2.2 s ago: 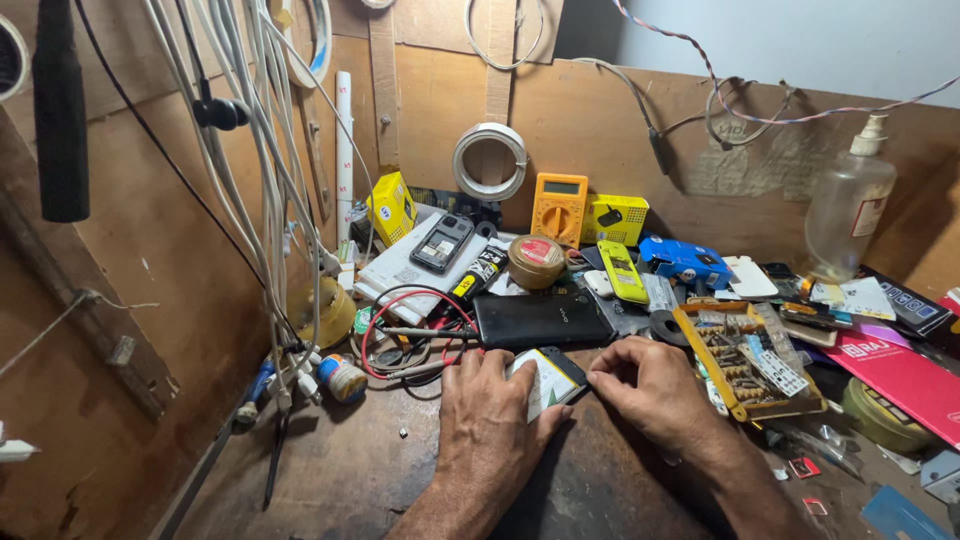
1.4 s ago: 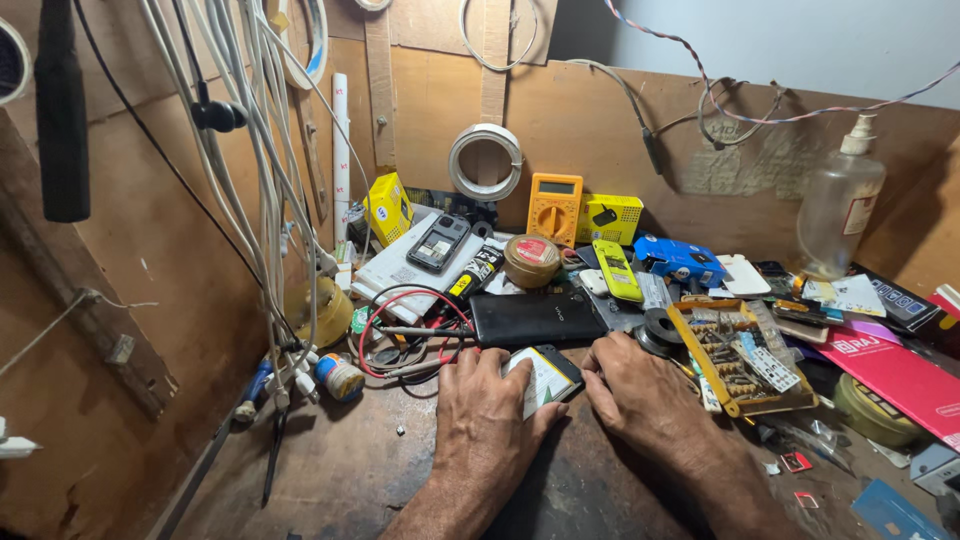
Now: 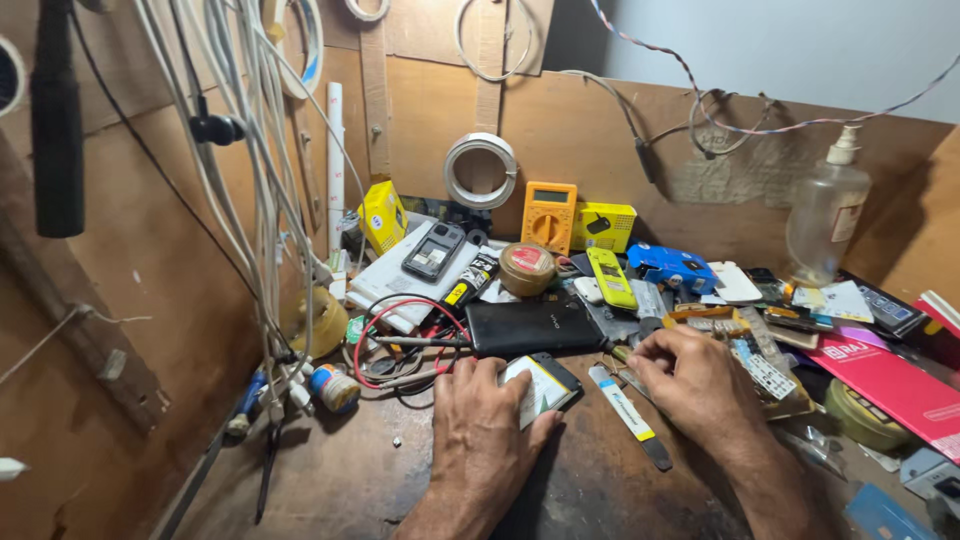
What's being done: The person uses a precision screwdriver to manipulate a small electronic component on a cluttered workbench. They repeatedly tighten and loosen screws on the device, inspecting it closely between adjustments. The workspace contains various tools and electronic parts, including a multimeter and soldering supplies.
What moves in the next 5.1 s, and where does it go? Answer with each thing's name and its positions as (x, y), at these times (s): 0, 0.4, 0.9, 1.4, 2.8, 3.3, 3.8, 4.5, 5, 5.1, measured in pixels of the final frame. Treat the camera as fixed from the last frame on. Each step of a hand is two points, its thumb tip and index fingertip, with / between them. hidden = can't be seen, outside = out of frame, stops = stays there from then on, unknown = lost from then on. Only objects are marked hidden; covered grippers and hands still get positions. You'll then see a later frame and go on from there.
yellow-green precision screwdriver: (626, 375) (621, 375) (651, 306) (607, 328) (601, 328) (597, 333) (594, 323) (601, 331) stops
opened smartphone with white battery: (533, 390) (534, 392) (534, 387) (534, 385) (533, 384) (535, 384) (533, 380) (540, 374) stops
left hand: (552, 420)/(526, 379) (551, 421)/(526, 375) (554, 416)/(525, 378) (552, 413)/(523, 371) (551, 414)/(522, 370) (552, 414)/(523, 370) (549, 404)/(528, 366) (553, 396)/(534, 364) stops
right hand: (636, 362)/(646, 356) (631, 370)/(641, 363) (641, 311)/(666, 286) (596, 336)/(623, 276) (601, 330)/(618, 275) (584, 329)/(602, 286) (580, 323)/(598, 275) (581, 331)/(605, 288) (591, 323)/(612, 280) (595, 318)/(615, 272)

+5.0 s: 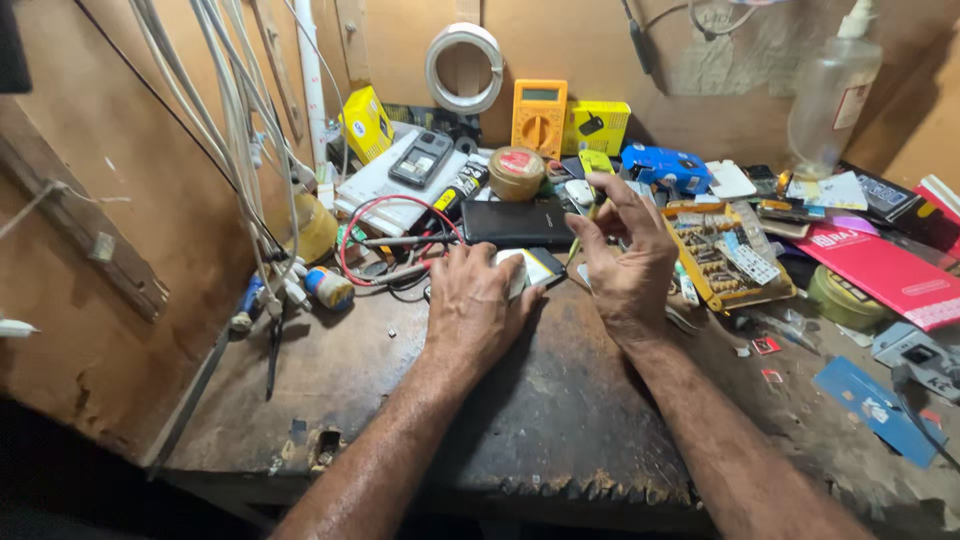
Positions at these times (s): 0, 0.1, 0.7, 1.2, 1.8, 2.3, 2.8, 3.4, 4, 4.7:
yellow-green precision screwdriver: (585, 225) (585, 229) (583, 231) (589, 234) (588, 237) (594, 232) (598, 239) (582, 239) (576, 238) (603, 236)
left hand: (539, 295)/(519, 263) (539, 296)/(520, 264) (538, 301)/(518, 267) (536, 303)/(518, 271) (537, 305)/(520, 275) (537, 306)/(520, 272) (536, 307)/(515, 275) (535, 308)/(507, 278) (534, 309)/(507, 278) (523, 309)/(520, 275)
right hand: (573, 221)/(592, 175) (577, 216)/(596, 167) (574, 227)/(598, 179) (584, 219)/(604, 170) (575, 228)/(600, 183) (586, 230)/(610, 172) (602, 231)/(615, 177) (567, 242)/(582, 231) (555, 242)/(569, 240) (535, 290)/(530, 273)

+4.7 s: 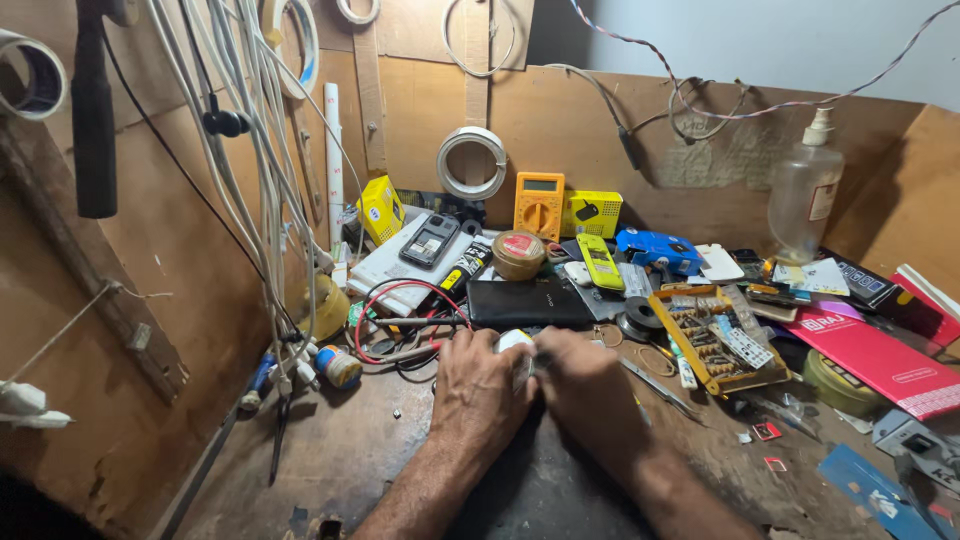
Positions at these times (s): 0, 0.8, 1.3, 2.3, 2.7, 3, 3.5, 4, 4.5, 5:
yellow-green precision screwdriver: (605, 313) (632, 310) (589, 342) (621, 324) (623, 324) (624, 328) (609, 336) (625, 328) (620, 332) (609, 334)
small black phone speaker module: (551, 342) (551, 342) (555, 340) (593, 322) (587, 335) (585, 336) (579, 342) (566, 334) (562, 340) (552, 338)
opened smartphone with white battery: (516, 348) (533, 371) (534, 376) (535, 374) (536, 375) (533, 376) (525, 387) stops
left hand: (530, 383)/(526, 349) (542, 397)/(522, 338) (544, 404)/(528, 356) (543, 404)/(525, 357) (547, 404)/(527, 349) (548, 400)/(527, 349) (564, 337)/(549, 304) (540, 329)/(539, 319) (537, 333)/(538, 323) (539, 332)/(534, 316)
right hand: (542, 365)/(537, 349) (612, 296)/(610, 314) (575, 350)/(577, 333) (593, 319)/(586, 325) (598, 333)/(581, 318) (598, 335)/(581, 321) (589, 341)/(567, 331) (593, 327)/(580, 321) (584, 337)/(572, 329) (581, 333)/(568, 330)

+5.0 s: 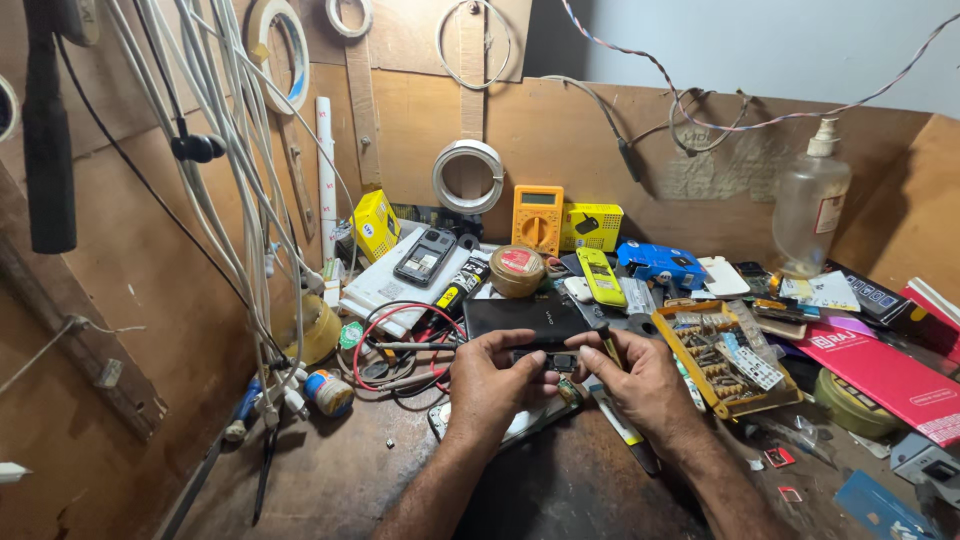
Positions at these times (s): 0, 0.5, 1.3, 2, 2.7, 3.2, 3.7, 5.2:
yellow-green precision screwdriver: (612, 353) (598, 351) (607, 336) (588, 379) (588, 379) (588, 379) (588, 379) hidden
small black phone speaker module: (552, 360) (553, 360) (533, 355) (533, 363) (531, 366) stops
metal tweezers: hidden hidden (711, 429) hidden hidden (644, 336) (607, 368) (557, 379)
left hand: (539, 353)/(534, 335) (538, 352)/(542, 343) (525, 341)/(523, 325) (516, 341)/(510, 323) (520, 342)/(511, 323) (520, 340)/(511, 319) (518, 339)/(497, 307) (512, 342)/(500, 324)
right hand: (583, 353)/(570, 349) (575, 356)/(565, 362) (603, 327)/(592, 332) (637, 370)/(657, 373) (637, 381)/(660, 386) (639, 333)/(669, 294) (619, 382)/(619, 361) (553, 381)/(551, 365)

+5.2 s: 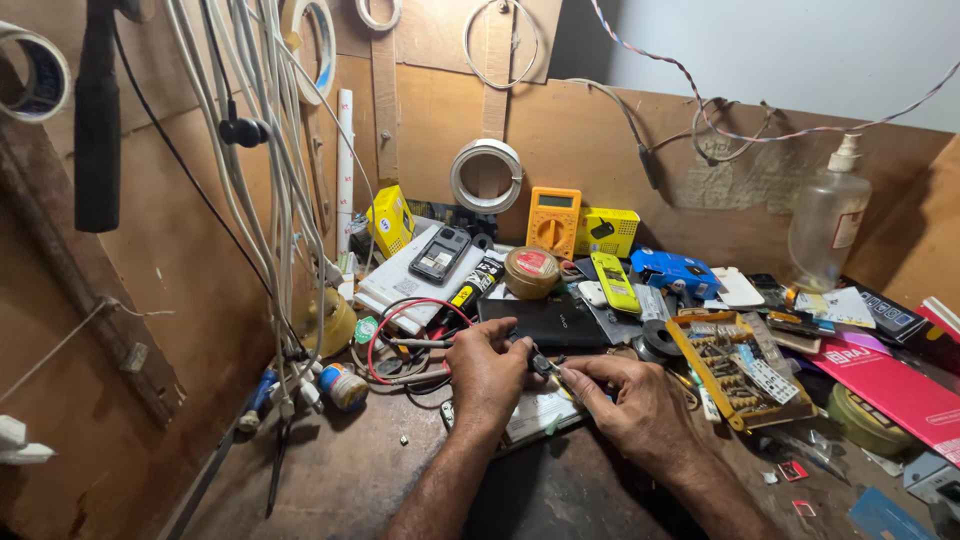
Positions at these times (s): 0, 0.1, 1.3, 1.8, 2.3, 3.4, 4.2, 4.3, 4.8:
small black phone speaker module: (537, 361) (536, 362) (533, 359) (532, 363) (531, 360) (531, 358) (528, 353) (538, 351) (581, 358)
metal tweezers: (576, 378) (572, 377) (565, 380) (562, 383) (563, 382) (561, 382) (574, 363) (582, 354) (635, 343)
left hand: (527, 339)/(515, 321) (528, 339)/(516, 319) (524, 339)/(513, 318) (524, 342)/(512, 321) (522, 339)/(513, 322) (521, 337)/(514, 316) (518, 338)/(510, 305) (524, 336)/(512, 315) (567, 339)/(563, 318)
right hand: (569, 379)/(566, 364) (567, 377)/(566, 365) (562, 385)/(566, 376) (561, 389)/(563, 380) (560, 386)/(564, 377) (560, 382)/(562, 374) (571, 364)/(575, 361) (576, 358)/(579, 362) (608, 347)/(603, 349)

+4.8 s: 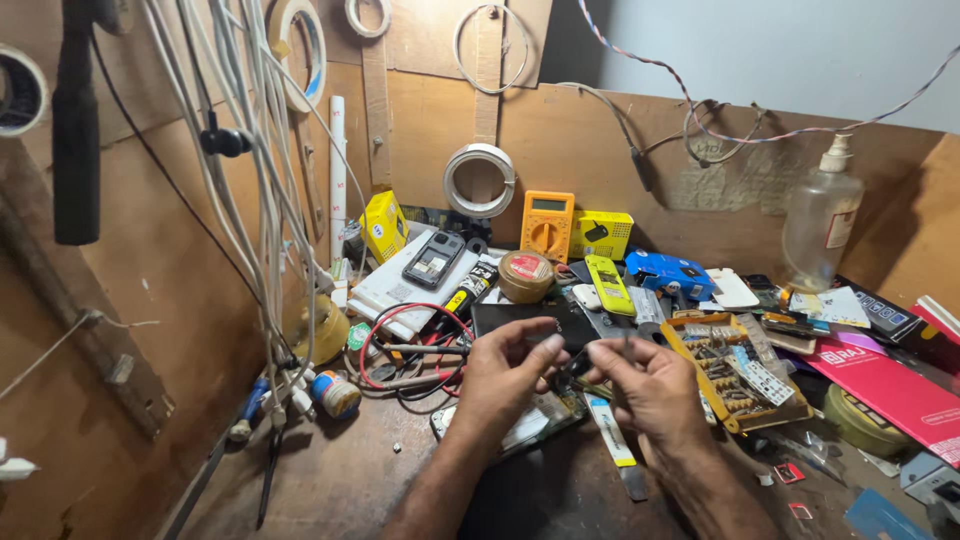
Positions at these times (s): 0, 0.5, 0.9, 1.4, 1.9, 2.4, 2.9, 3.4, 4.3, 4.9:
small black phone speaker module: (574, 363) (562, 351) (552, 335) (554, 359) (559, 367) (559, 365) (553, 355) (551, 354) (555, 361) (556, 362)
metal tweezers: (627, 347) (651, 346) (631, 351) (578, 361) (576, 374) (574, 374) (615, 367) (601, 372) (570, 374) (573, 375)
left hand: (559, 343)/(556, 322) (556, 345)/(558, 324) (551, 339)/(565, 323) (555, 366)/(560, 353) (551, 376)/(546, 360) (551, 377)/(549, 363) (547, 374)/(555, 359) (547, 371)/(551, 360) (552, 378)/(559, 368) (550, 368)/(558, 373)
right hand: (601, 351)/(596, 353) (602, 354)/(600, 364) (594, 343)/(580, 360) (584, 368)/(582, 363) (577, 375)/(579, 373) (573, 377)/(575, 369) (597, 366)/(599, 365) (609, 354)/(579, 369) (571, 377)/(568, 376) (567, 374)/(569, 374)

